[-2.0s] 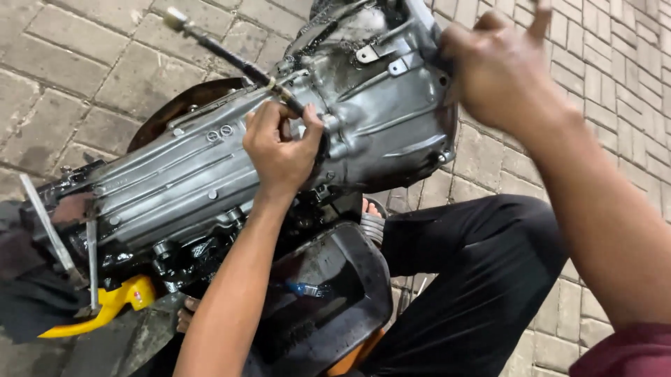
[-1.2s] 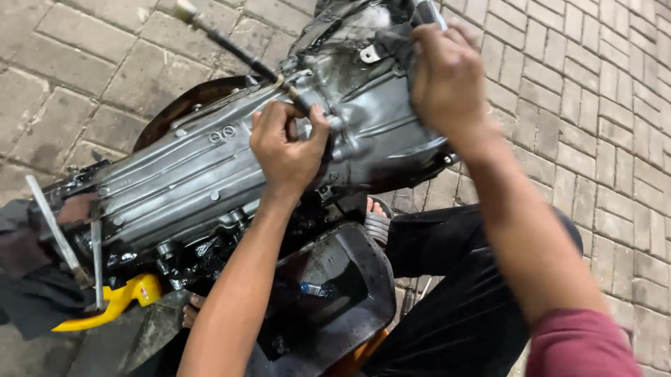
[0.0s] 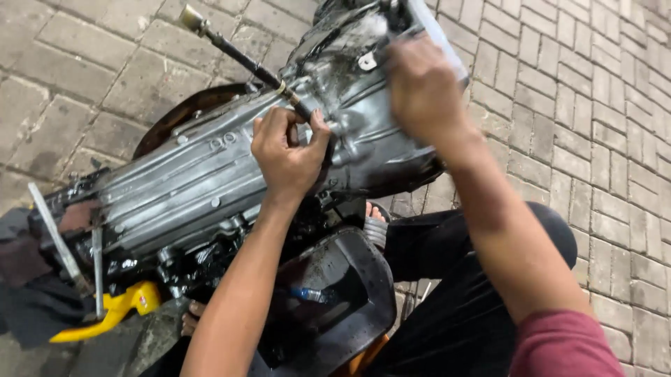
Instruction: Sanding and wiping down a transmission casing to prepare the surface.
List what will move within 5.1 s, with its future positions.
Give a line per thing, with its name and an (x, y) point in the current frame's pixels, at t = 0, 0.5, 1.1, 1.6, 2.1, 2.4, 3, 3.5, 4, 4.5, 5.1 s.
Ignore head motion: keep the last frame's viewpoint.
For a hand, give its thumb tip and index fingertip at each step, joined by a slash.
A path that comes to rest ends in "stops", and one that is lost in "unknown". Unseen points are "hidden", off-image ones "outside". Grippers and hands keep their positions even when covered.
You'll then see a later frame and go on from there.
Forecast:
dark gray wiping rag: (386, 58) (342, 133) (350, 84) (367, 70) (363, 65) (354, 80) (328, 105) (309, 96) (314, 59) (374, 24) (345, 26)
right hand: (397, 54)/(386, 61) (333, 111)/(326, 113) (364, 90)/(353, 93) (404, 70)/(388, 57) (397, 69)/(390, 45) (393, 73)/(374, 69) (337, 88)/(315, 82) (334, 94)/(324, 96) (335, 64)/(326, 74) (397, 19)/(384, 14) (363, 23)/(348, 26)

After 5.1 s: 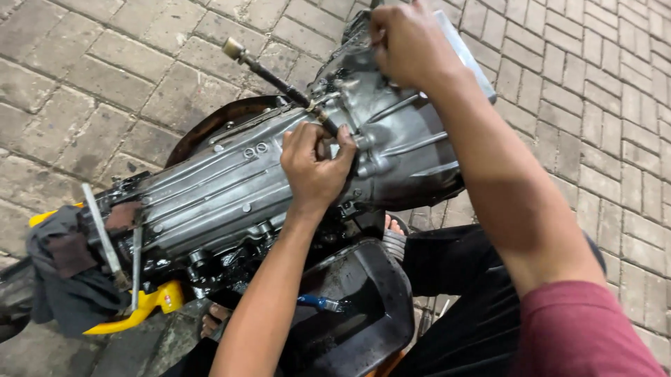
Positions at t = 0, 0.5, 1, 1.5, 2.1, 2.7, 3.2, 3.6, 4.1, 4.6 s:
dark gray wiping rag: (373, 44) (386, 54) (399, 54) (358, 97) (367, 73) (371, 70) (391, 59) (456, 23) (435, 36) (422, 53)
right hand: (391, 41)/(376, 44) (403, 57)/(391, 57) (428, 41)/(411, 47) (388, 81)/(373, 96) (381, 64)/(379, 77) (398, 74)/(380, 78) (417, 45)/(399, 55) outside (422, 66)/(417, 54) (445, 49)/(437, 39)

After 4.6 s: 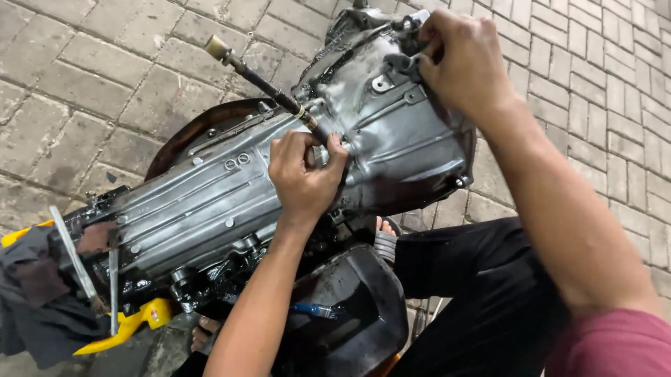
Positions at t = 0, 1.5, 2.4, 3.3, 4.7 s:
dark gray wiping rag: (409, 58) (377, 102) (349, 107) (351, 105) (347, 91)
right hand: (433, 54)/(424, 44) (400, 96)/(382, 92) (360, 72)/(356, 38) (357, 89)/(356, 65) (370, 80)/(361, 72)

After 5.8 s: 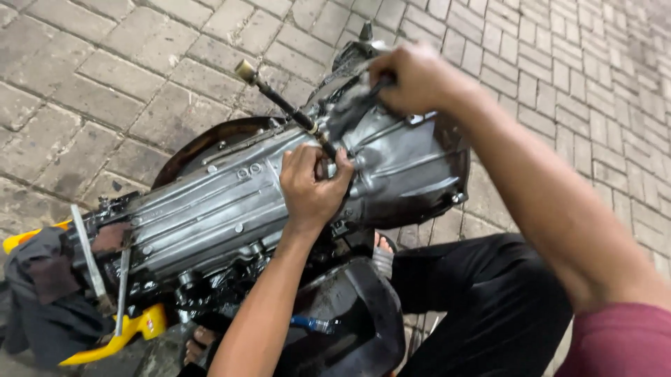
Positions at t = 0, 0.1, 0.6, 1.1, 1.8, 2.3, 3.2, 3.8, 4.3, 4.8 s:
dark gray wiping rag: (354, 107) (352, 104) (354, 93) (359, 82) (317, 98) (313, 108) (346, 109) (340, 114) (346, 120) (326, 100)
black hose with brass fittings: (315, 129) (315, 129) (314, 133) (313, 137) (308, 143) (308, 145) (313, 142) (308, 141) stops
right hand: (388, 88)/(372, 89) (388, 88)/(377, 91) (390, 88)/(380, 80) (397, 90)/(371, 82) (349, 107)/(344, 96) (355, 90)/(332, 92) (373, 96)/(364, 71) (349, 153)/(331, 145) (357, 152)/(338, 132) (338, 89)/(335, 90)

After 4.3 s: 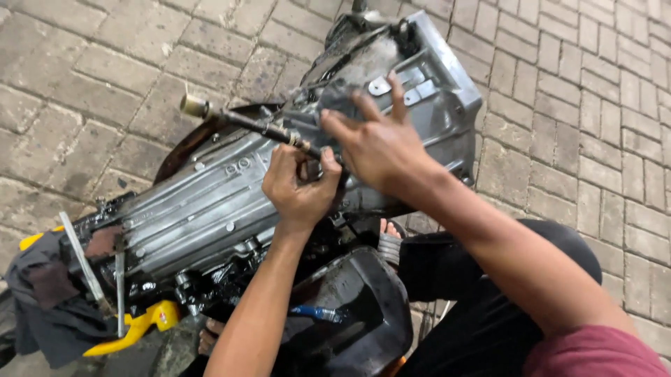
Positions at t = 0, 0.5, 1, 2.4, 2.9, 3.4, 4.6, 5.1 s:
dark gray wiping rag: (333, 107) (313, 86) (334, 133) (341, 117) (401, 72) (391, 127) (368, 189) (332, 197)
black hose with brass fittings: (292, 138) (287, 139) (293, 139) (300, 134) (305, 133) (291, 132) (377, 96) (372, 104)
left hand: (327, 146)/(314, 166) (328, 152)/(316, 160) (327, 149)/(316, 166) (329, 144)/(317, 163) (329, 147)/(320, 159) (326, 141)/(315, 160) (351, 174)/(338, 148) (312, 196)/(296, 215)
right hand: (347, 142)/(326, 120) (324, 72)/(320, 74) (362, 143)/(342, 142) (351, 148)/(346, 146) (413, 69)/(398, 69) (420, 118)/(396, 107) (374, 160)/(384, 133) (349, 175)/(367, 142)

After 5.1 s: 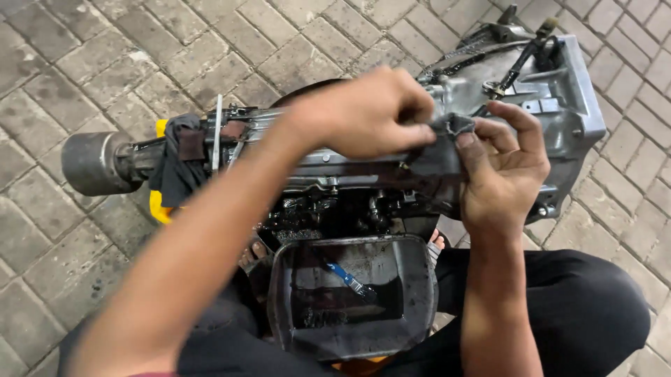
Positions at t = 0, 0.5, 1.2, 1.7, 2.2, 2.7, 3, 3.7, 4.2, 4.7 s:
dark gray wiping rag: (438, 149) (109, 85) (180, 158) stops
small reddish-brown sandpaper piece: (233, 130) (233, 130) (233, 130) (228, 124) (221, 109) (226, 107) (227, 106) (204, 71) (232, 70) (228, 79)
flat metal file: (217, 134) (217, 134) (217, 134) (217, 134) (214, 153) (199, 162) (199, 159) (197, 151) (225, 144) (223, 149)
thin metal rod: (234, 159) (234, 159) (234, 159) (234, 159) (234, 159) (233, 138) (231, 137) (242, 141) (235, 140) (234, 157)
left hand: (429, 135)/(409, 144) (128, 54)/(117, 60) (218, 138)/(216, 120) (223, 128)/(224, 122) (217, 112)/(218, 107) (220, 106)/(223, 101) (226, 108)/(228, 101) (201, 67)/(207, 71) (225, 65)/(233, 71) (225, 75)/(229, 81)
right hand: (462, 134)/(492, 110) (441, 131)/(444, 120) (415, 124)/(417, 114) (415, 125)/(416, 114) (381, 146)/(373, 130) (223, 185)/(218, 165) (219, 193)/(220, 169) (237, 195)/(236, 160) (235, 196)/(230, 157) (234, 197)/(232, 163)

